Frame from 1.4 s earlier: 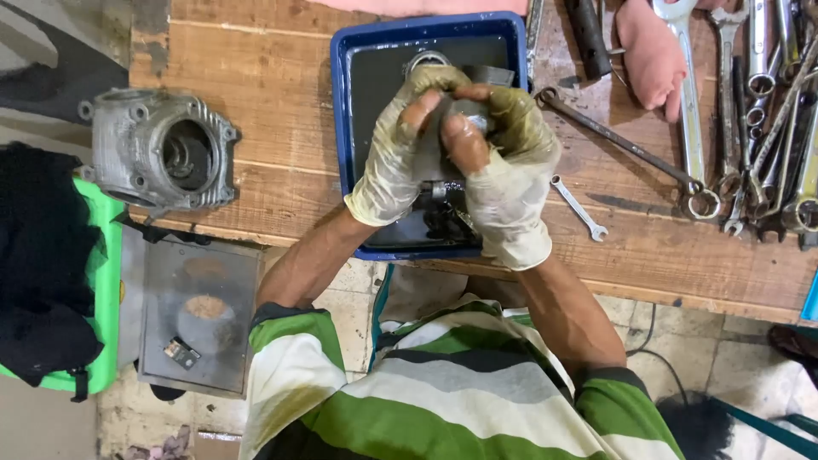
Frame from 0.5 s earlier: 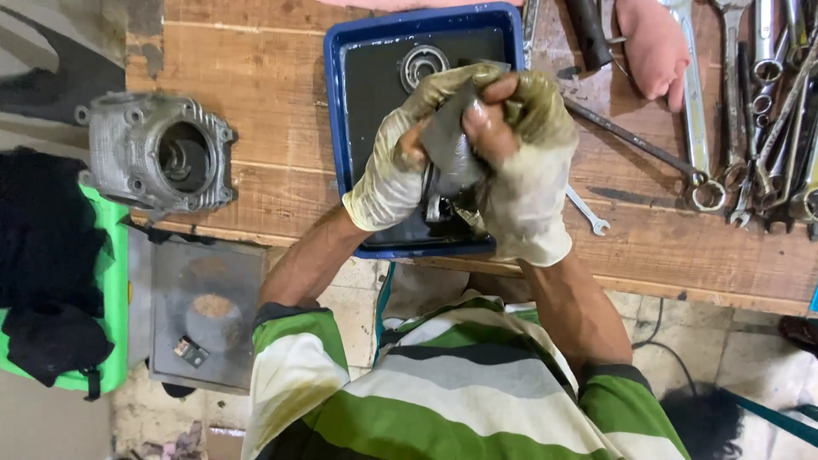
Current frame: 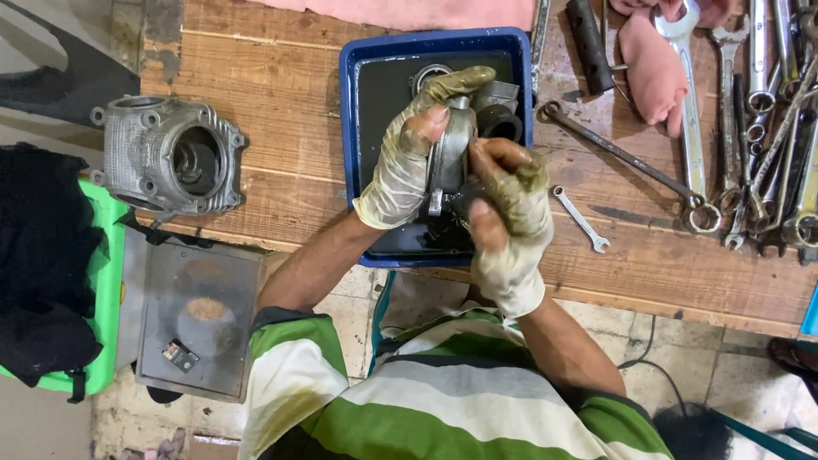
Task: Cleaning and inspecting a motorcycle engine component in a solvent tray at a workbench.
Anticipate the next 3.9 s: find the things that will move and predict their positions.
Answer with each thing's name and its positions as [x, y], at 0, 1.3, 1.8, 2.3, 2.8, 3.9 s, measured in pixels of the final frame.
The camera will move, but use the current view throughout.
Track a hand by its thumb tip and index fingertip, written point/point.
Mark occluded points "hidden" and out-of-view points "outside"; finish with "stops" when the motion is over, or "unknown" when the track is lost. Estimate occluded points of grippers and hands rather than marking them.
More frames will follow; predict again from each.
round grey metal engine cover: [450, 149] [430, 148] [432, 148] [444, 150] [440, 150] [431, 152]
dark grey sandpaper piece: [470, 198] [433, 128] [435, 139] [461, 144] [464, 173] [458, 160]
left hand: [444, 115]/[474, 87] [417, 99]/[451, 98] [408, 101]/[429, 81] [430, 109]/[465, 91] [411, 107]/[431, 86] [411, 104]/[437, 106]
right hand: [483, 192]/[476, 148] [432, 150]/[445, 138] [442, 155]/[447, 131] [456, 141]/[464, 136] [437, 181]/[449, 171] [457, 187]/[452, 126]

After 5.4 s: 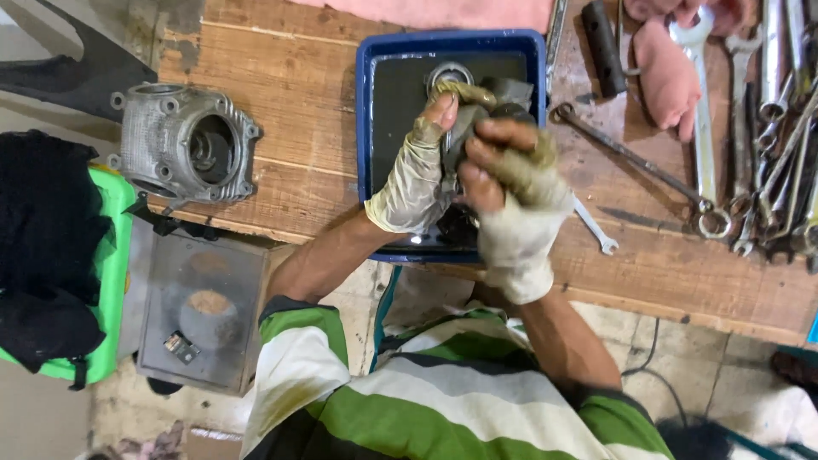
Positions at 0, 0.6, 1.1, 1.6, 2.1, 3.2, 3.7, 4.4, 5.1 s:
dark grey sandpaper piece: [469, 134] [478, 140] [464, 120] [472, 131] [488, 136] [474, 151] [492, 151] [491, 152] [521, 121]
left hand: [446, 99]/[479, 93] [429, 86]/[481, 99] [433, 72]/[497, 108] [434, 102]/[486, 126] [451, 173]/[444, 137] [438, 85]/[457, 108] [436, 99]/[454, 123] [434, 93]/[453, 119] [418, 88]/[451, 94]
right hand: [461, 160]/[469, 139] [470, 181]/[473, 155] [473, 162]/[479, 129] [484, 159]/[489, 131] [472, 157]/[502, 96] [456, 162]/[486, 117] [469, 160]/[487, 135] [463, 153]/[483, 132] [485, 129]/[496, 117]

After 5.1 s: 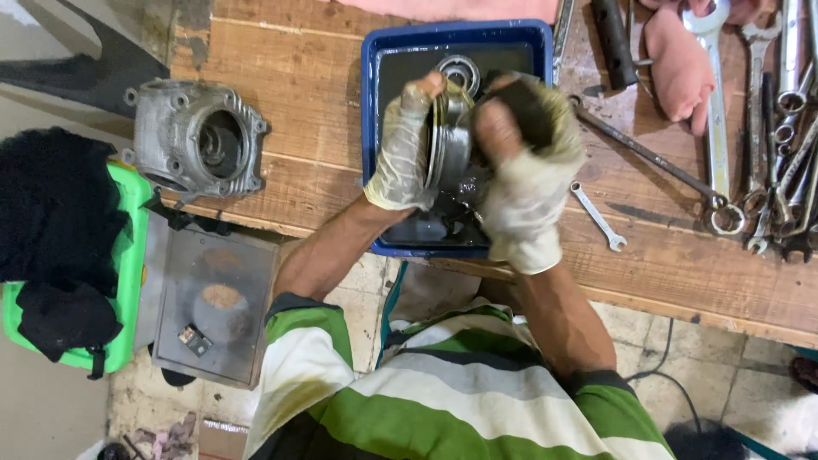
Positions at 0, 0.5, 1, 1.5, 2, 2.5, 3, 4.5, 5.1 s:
round grey metal engine cover: [447, 138] [458, 131] [452, 131] [449, 135] [471, 98] [455, 115] [414, 154] [438, 172] [411, 176]
dark grey sandpaper piece: [521, 112] [498, 161] [481, 122] [495, 137] [507, 119] [482, 149] [421, 200] [447, 178] [515, 131]
left hand: [419, 81]/[454, 87] [443, 102]/[465, 87] [448, 93]/[450, 79] [441, 113]/[457, 106] [457, 26]/[491, 34] [443, 141]/[436, 84] [422, 219]/[397, 127] [431, 136]/[442, 135] [383, 139]/[402, 146]
right hand: [485, 121]/[497, 109] [471, 148]/[490, 144] [451, 128]/[478, 110] [459, 122]/[493, 98] [513, 134]/[515, 97] [456, 186]/[466, 133] [409, 229]/[423, 166] [455, 211]/[453, 177] [483, 179]/[479, 148]

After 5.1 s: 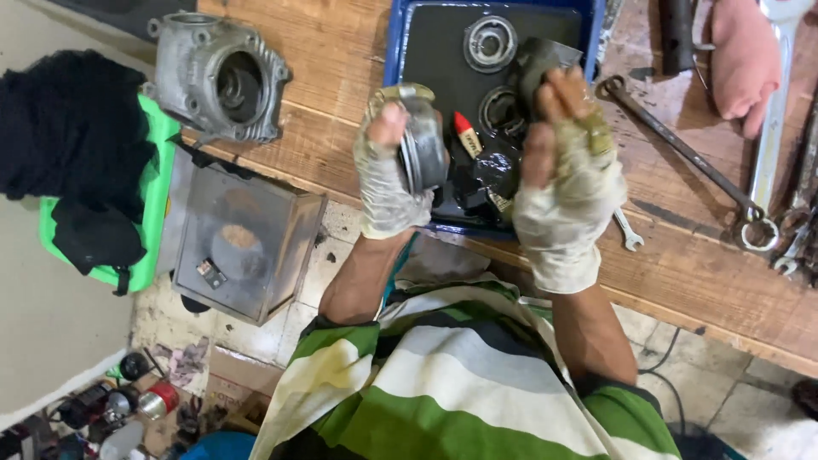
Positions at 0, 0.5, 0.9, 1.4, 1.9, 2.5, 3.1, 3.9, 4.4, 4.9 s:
round grey metal engine cover: [424, 144] [406, 129] [433, 120] [447, 142] [466, 153] [461, 148] [452, 142] [439, 148] [443, 151] [449, 157]
dark grey sandpaper piece: [542, 109] [476, 111] [434, 112] [454, 130] [477, 116] [471, 145] [456, 173] [447, 195] [452, 194] [458, 186]
left hand: [399, 102]/[419, 111] [377, 111]/[425, 139] [426, 88]/[438, 94] [441, 114]/[459, 109] [457, 118]/[467, 103] [451, 106]/[459, 99] [432, 118]/[449, 104] [419, 117]/[436, 108] [420, 118]/[444, 114] [438, 113]/[453, 109]
right hand: [499, 157]/[499, 123] [459, 147]/[454, 125] [447, 159]/[438, 125] [462, 158]/[464, 95] [474, 162]/[503, 101] [469, 173]/[472, 130] [464, 197]/[459, 158] [445, 203]/[441, 166] [454, 207]/[450, 170] [460, 208]/[457, 171]

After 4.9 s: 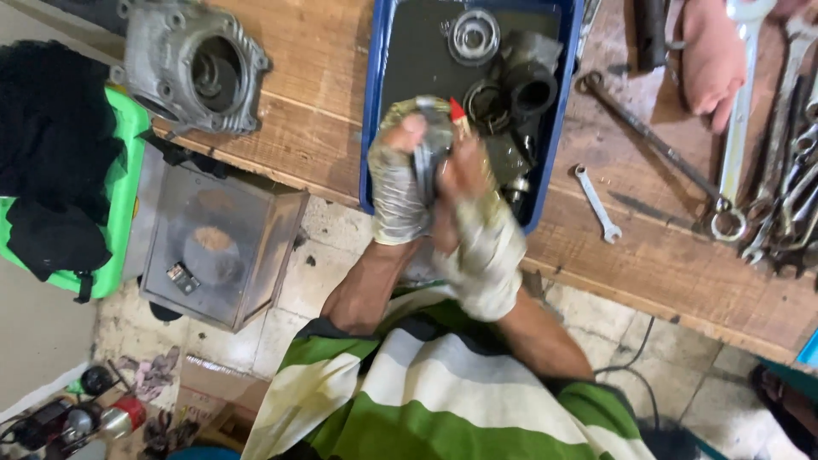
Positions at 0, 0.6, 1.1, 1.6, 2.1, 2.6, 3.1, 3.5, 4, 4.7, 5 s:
round grey metal engine cover: [432, 149] [441, 170] [439, 167] [441, 174] [451, 178] [444, 176] [442, 175] [435, 152] [452, 154] [445, 150] [440, 158]
dark grey sandpaper piece: [442, 176] [560, 99] [452, 168] [456, 164] [528, 134] [465, 175] [463, 184] [453, 197] [464, 191] [453, 172] [495, 146]
left hand: [422, 105]/[436, 101] [422, 138]/[440, 124] [435, 131]/[438, 108] [428, 143]/[440, 124] [441, 144]/[449, 124] [434, 148]/[443, 127] [430, 155]/[435, 130] [431, 145]/[426, 113] [444, 131]/[447, 114] [421, 128]/[432, 111] [417, 113]/[459, 124]
right hand: [444, 198]/[442, 161] [547, 124]/[567, 90] [453, 194]/[447, 150] [465, 184]/[466, 140] [520, 137]/[518, 101] [505, 173]/[469, 124] [448, 181]/[457, 154] [434, 186]/[455, 155] [447, 165]/[472, 152] [437, 166]/[457, 139] [512, 83]/[527, 81]

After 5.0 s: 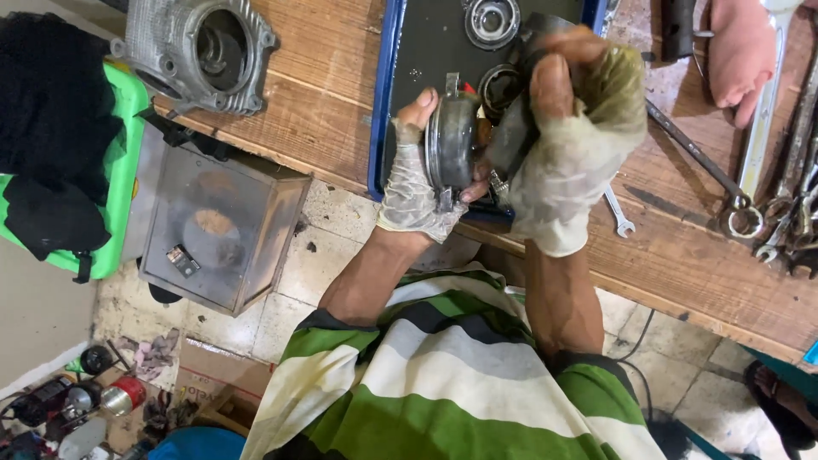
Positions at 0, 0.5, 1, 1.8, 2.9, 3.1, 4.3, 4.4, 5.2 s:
round grey metal engine cover: [451, 143] [453, 140] [459, 150] [443, 155] [447, 151] [460, 140] [432, 160] [458, 155] [474, 128]
dark grey sandpaper piece: [514, 132] [457, 144] [476, 125] [521, 109] [464, 172] [464, 171] [476, 135] [477, 132] [487, 157]
left hand: [429, 95]/[472, 109] [429, 112]/[453, 101] [444, 130]/[450, 106] [415, 143]/[482, 123] [417, 153]/[435, 141] [435, 148]/[447, 124] [412, 126]/[424, 112] [416, 123]/[425, 105] [473, 143]/[459, 107]
right hand: [536, 63]/[552, 62] [456, 163]/[471, 117] [469, 136]/[485, 121] [506, 122]/[566, 69] [460, 196]/[471, 137] [468, 187]/[481, 125] [446, 172]/[451, 117] [480, 139]/[478, 80] [475, 139]/[497, 102]

